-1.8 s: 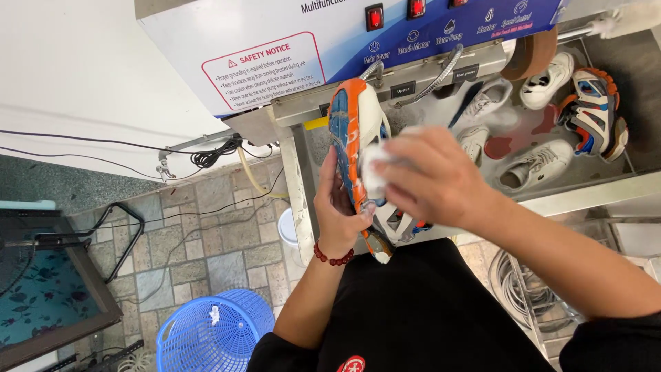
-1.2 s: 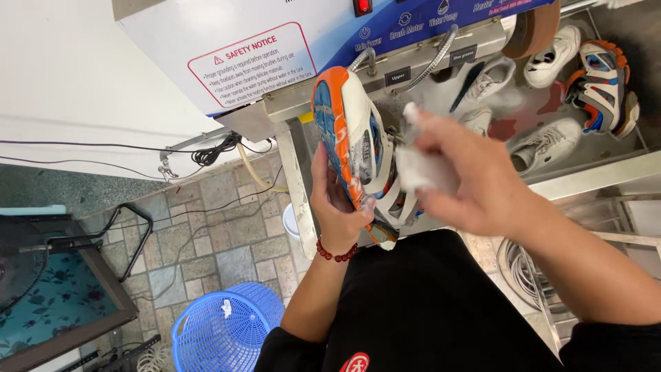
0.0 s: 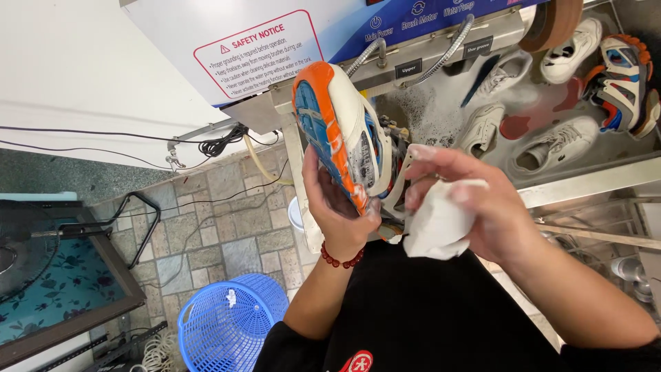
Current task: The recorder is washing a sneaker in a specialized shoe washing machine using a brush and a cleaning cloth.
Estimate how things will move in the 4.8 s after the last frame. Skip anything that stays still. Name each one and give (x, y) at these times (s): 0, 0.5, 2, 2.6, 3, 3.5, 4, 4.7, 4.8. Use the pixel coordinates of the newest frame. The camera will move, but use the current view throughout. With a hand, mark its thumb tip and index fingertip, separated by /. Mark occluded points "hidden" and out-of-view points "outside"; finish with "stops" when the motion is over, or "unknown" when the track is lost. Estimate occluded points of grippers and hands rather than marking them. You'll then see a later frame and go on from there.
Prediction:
orange, white and blue sneaker: (349, 145) (310, 135) (319, 184) (319, 184) (348, 162) (336, 160) (338, 156) (350, 158) (351, 157)
worn white cleaning pad: (442, 219) (400, 206) stops
white rectangular sponge: hidden hidden (420, 154) (421, 157) (440, 140) (399, 154) (387, 139) (410, 150) (400, 128)
left hand: (377, 198)/(313, 145) (348, 165)/(280, 145) (319, 203)/(275, 186) (326, 199)/(275, 179) (358, 183)/(297, 161) (379, 192)/(309, 173) (393, 188)/(322, 167) (402, 185)/(336, 170) (405, 188)/(343, 170)
right hand: (444, 187)/(421, 157) (456, 154)/(456, 148) (421, 134)/(404, 140) (426, 143)/(414, 138) (441, 128)/(441, 117) (394, 161)/(401, 136) (379, 146)/(389, 130) (397, 151)/(415, 135) (393, 141)/(412, 124)

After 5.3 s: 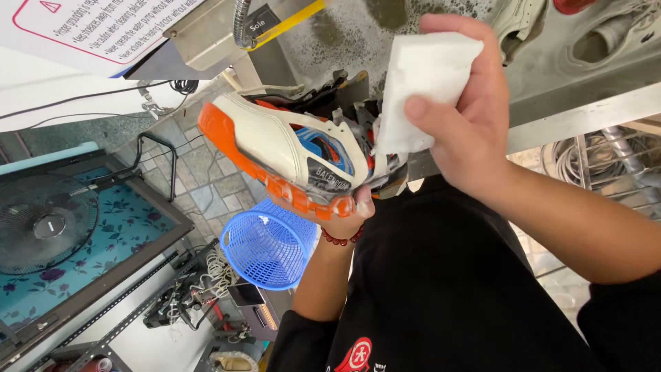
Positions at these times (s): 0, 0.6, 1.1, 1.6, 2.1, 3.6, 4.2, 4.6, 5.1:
orange, white and blue sneaker: (299, 155) (289, 132) (281, 129) (266, 120) (269, 115) (266, 137) (280, 149) (280, 151) (289, 142)
white rectangular sponge: (426, 91) (356, 120) (336, 122) (324, 123) (282, 55) (285, 112) (378, 228) (375, 231) (395, 207)
left hand: (367, 188)/(303, 167) (375, 178)/(270, 160) (365, 160)/(259, 155) (354, 155)/(247, 144) (363, 160)/(250, 143) (372, 168)/(256, 161) (340, 192)/(236, 167) (344, 200)/(237, 174) (317, 199)/(252, 146)
right hand: (416, 92)/(439, 29) (358, 158)/(372, 96) (326, 135)/(347, 93) (314, 125)/(334, 83) (294, 99)/(313, 46) (286, 132)/(310, 86) (401, 207)/(390, 202) (392, 215)/(388, 215) (417, 198)/(413, 188)

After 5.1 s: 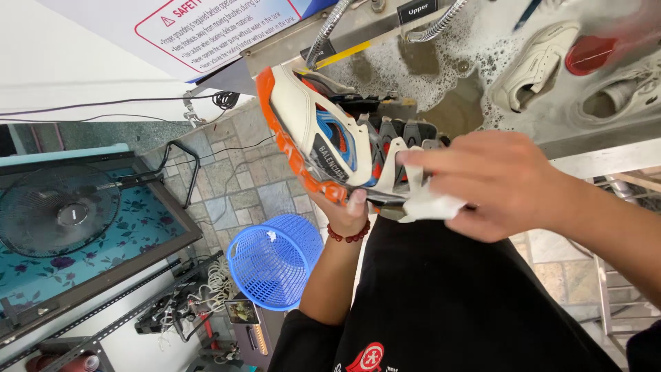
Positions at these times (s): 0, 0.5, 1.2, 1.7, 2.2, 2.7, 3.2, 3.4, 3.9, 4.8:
orange, white and blue sneaker: (341, 143) (349, 151) (354, 151) (326, 169) (339, 174) (366, 158) (422, 119) (430, 104) (413, 104) (424, 109)
white rectangular sponge: (432, 202) (472, 116) (483, 134) (481, 147) stops
left hand: (360, 191)/(305, 143) (314, 184)/(323, 144) (313, 169)/(316, 143) (308, 189)/(311, 141) (315, 201)/(309, 143) (334, 180)/(336, 122) (399, 110)/(407, 97) (398, 88)/(404, 87) (383, 61)/(404, 63) (405, 81)/(409, 81)
right hand: (449, 199)/(449, 186) (473, 122)/(479, 103) (482, 126)/(493, 100) (387, 232)/(381, 215) (370, 215)/(382, 214) (444, 153)/(429, 140) (478, 71)/(454, 73) (483, 35)/(456, 37) (452, 34)/(436, 30) (433, 68)/(431, 67)

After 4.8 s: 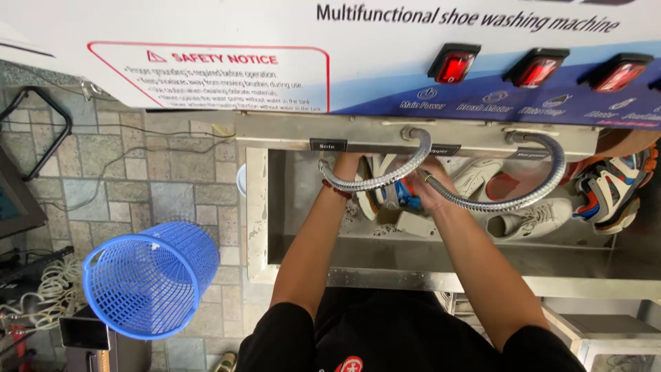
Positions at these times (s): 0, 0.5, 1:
orange, white and blue sneaker: (384, 188) (383, 186) (385, 207)
left hand: (370, 149)/(373, 150) (368, 160)/(370, 143) (366, 190)/(358, 156)
right hand: (407, 163)/(404, 158) (409, 162)/(406, 161) (401, 191)/(395, 171)

